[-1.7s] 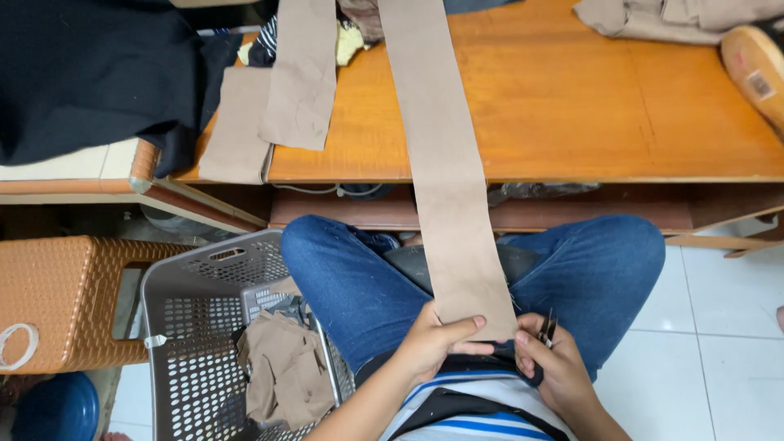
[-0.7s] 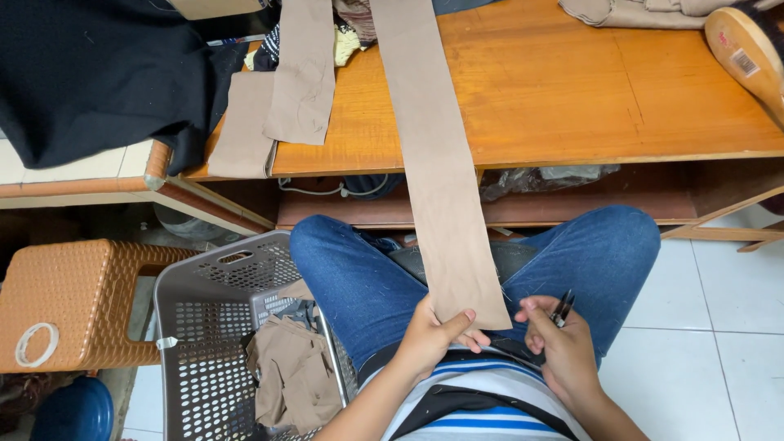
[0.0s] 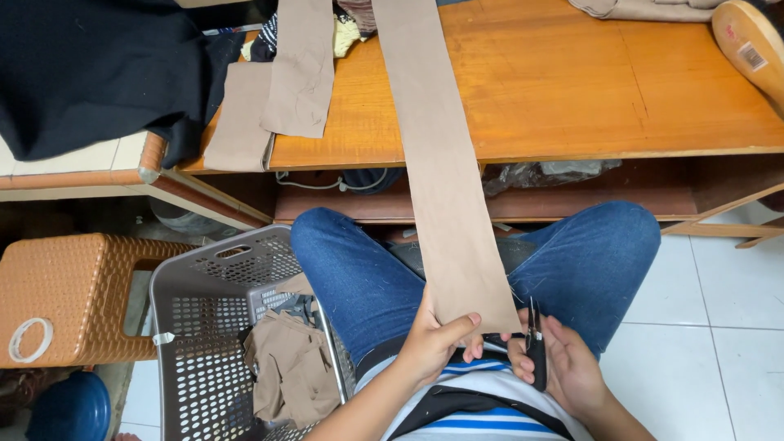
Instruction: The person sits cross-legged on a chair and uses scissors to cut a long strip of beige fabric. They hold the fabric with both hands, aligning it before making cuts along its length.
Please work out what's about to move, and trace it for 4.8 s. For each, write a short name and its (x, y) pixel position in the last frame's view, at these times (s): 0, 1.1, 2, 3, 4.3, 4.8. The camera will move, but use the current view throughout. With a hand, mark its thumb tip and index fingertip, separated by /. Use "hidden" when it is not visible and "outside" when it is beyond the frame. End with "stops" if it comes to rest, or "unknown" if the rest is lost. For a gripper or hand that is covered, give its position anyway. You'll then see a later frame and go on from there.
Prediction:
long beige fabric strip: (442, 167) (452, 175) (456, 186) (465, 198) stops
left hand: (480, 317)/(460, 272) (495, 290)/(504, 279) (513, 302)/(514, 290) (521, 313)/(519, 305) stops
right hand: (546, 320)/(514, 320) (556, 321)/(528, 335) (548, 313)/(536, 372) (544, 306)/(539, 361) (542, 305)/(541, 357) (543, 306)/(540, 355)

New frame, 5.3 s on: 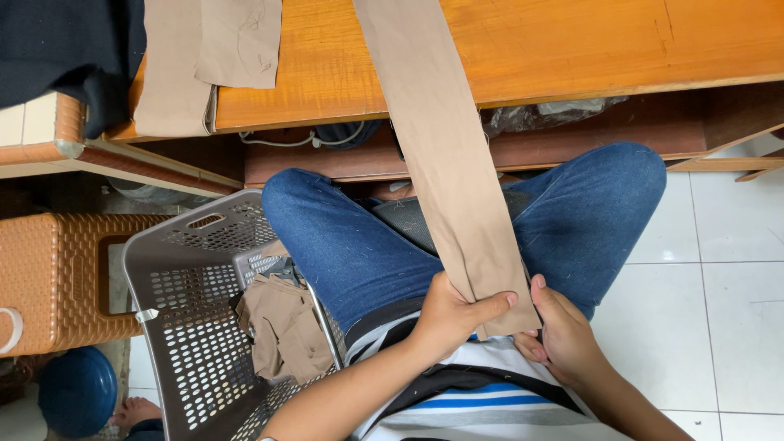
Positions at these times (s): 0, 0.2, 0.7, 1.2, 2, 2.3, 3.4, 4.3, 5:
left hand: (513, 298)/(510, 285) (513, 298)/(510, 284) (515, 299)/(511, 280) (514, 300)/(512, 289) (514, 303)/(513, 286) (514, 302)/(514, 282) (510, 280)/(495, 251) (516, 285)/(497, 256) (515, 283)/(495, 254)
right hand: (537, 274)/(527, 324) (536, 273)/(530, 327) (536, 274)/(499, 301) (535, 270)/(506, 306) (534, 272)/(501, 307) (543, 276)/(506, 308) (540, 288)/(502, 308) (536, 278)/(509, 309) (536, 278)/(509, 310)

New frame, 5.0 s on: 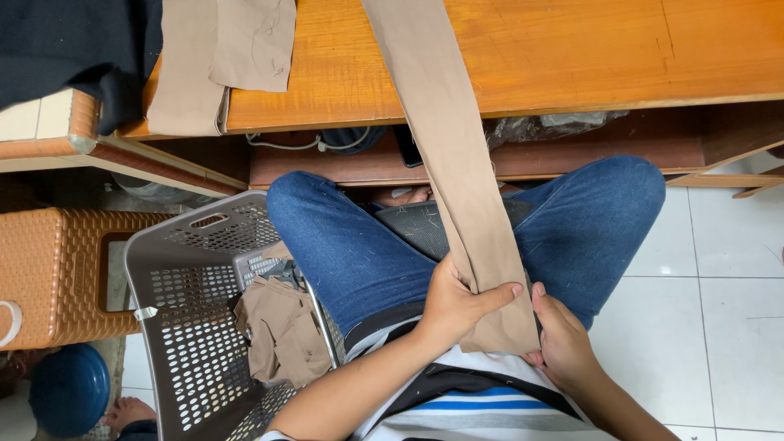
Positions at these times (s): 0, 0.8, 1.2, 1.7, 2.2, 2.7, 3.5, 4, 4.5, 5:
long beige fabric strip: (461, 175) (461, 175) (461, 175) (461, 176) (461, 175) (461, 175) (460, 177) (461, 179) (448, 170) (438, 149)
left hand: (519, 288)/(499, 259) (520, 288)/(501, 259) (519, 288)/(499, 259) (520, 290)/(499, 259) (519, 291)/(497, 259) (519, 291)/(496, 258) (515, 295)/(491, 258) (514, 295)/(492, 259) (481, 272)/(490, 259) (497, 299)/(492, 274)
right hand: (538, 284)/(511, 315) (538, 283)/(513, 317) (537, 280)/(510, 306) (536, 279)/(510, 312) (536, 278)/(496, 300) (536, 277)/(508, 296) (532, 273)/(493, 286) (531, 273)/(490, 279) (505, 305)/(522, 321) (518, 301)/(505, 306)

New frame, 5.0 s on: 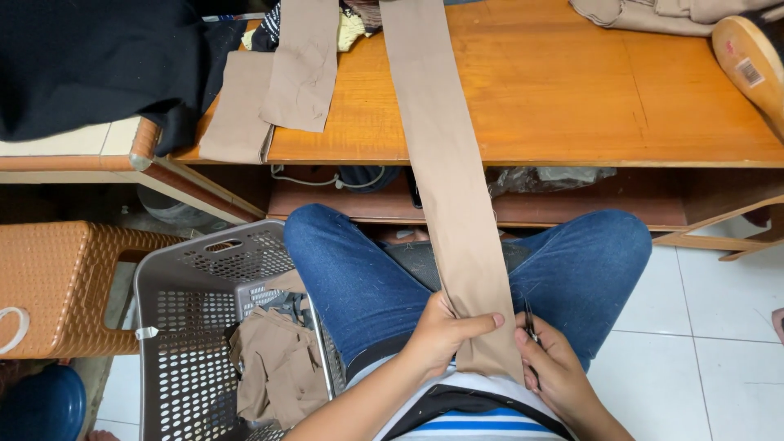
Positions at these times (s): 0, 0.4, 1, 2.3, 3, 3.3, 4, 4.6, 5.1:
small black scissors: (530, 332) (529, 344) (529, 340) (527, 336) (571, 298) (561, 302) (532, 335) (522, 323) (518, 327)
left hand: (502, 319)/(497, 298) (505, 315)/(498, 294) (507, 314)/(500, 295) (508, 315)/(500, 295) (504, 316)/(493, 291) (498, 310)/(491, 289) (479, 297)/(489, 283) (499, 301)/(488, 291) (499, 296)/(485, 280)
right hand: (520, 328)/(507, 334) (529, 312)/(503, 334) (531, 307)/(515, 350) (534, 305)/(506, 337) (550, 284)/(544, 289) (551, 287)/(534, 295) (507, 337)/(513, 334) (529, 296)/(506, 322) (523, 300)/(493, 302)

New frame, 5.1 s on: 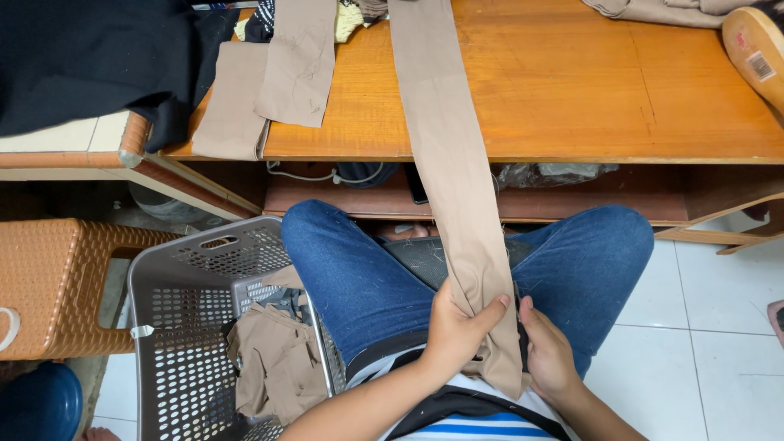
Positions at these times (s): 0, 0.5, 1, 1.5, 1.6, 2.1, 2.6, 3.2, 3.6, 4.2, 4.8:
left hand: (504, 298)/(489, 281) (505, 303)/(490, 284) (504, 304)/(490, 283) (503, 304)/(489, 283) (502, 304)/(488, 282) (474, 294)/(482, 301) (502, 294)/(497, 275) (503, 293)/(488, 275) stops
right hand: (527, 300)/(496, 302) (528, 297)/(499, 302) (525, 295)/(491, 298) (526, 294)/(488, 299) (528, 293)/(495, 295) (499, 312)/(490, 304) (511, 321)/(489, 315) (522, 296)/(506, 326) (519, 292)/(503, 324) (520, 288)/(502, 322) (521, 288)/(486, 296)

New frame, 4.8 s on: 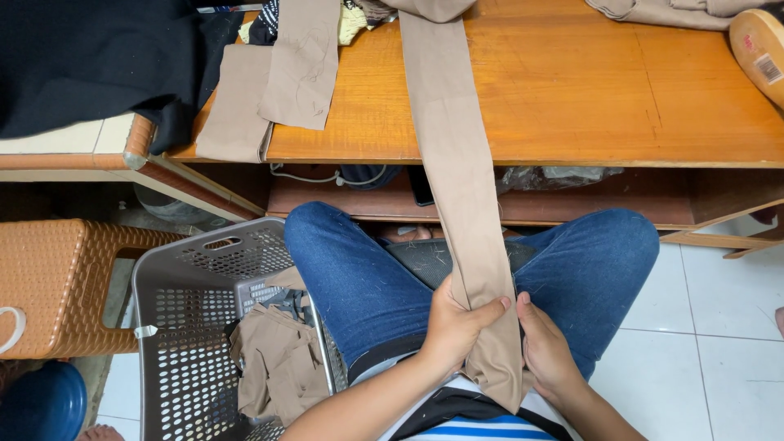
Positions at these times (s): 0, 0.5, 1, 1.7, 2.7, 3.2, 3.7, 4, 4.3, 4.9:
left hand: (508, 300)/(492, 280) (505, 299)/(491, 280) (506, 299)/(492, 281) (480, 282)/(484, 278) (505, 293)/(499, 282) stops
right hand: (524, 292)/(488, 300) (524, 297)/(509, 329) (522, 294)/(502, 324) (499, 319)/(486, 309) (528, 303)/(499, 304) (524, 297)/(498, 305) (525, 295)/(493, 307) (524, 293)/(488, 304) stops

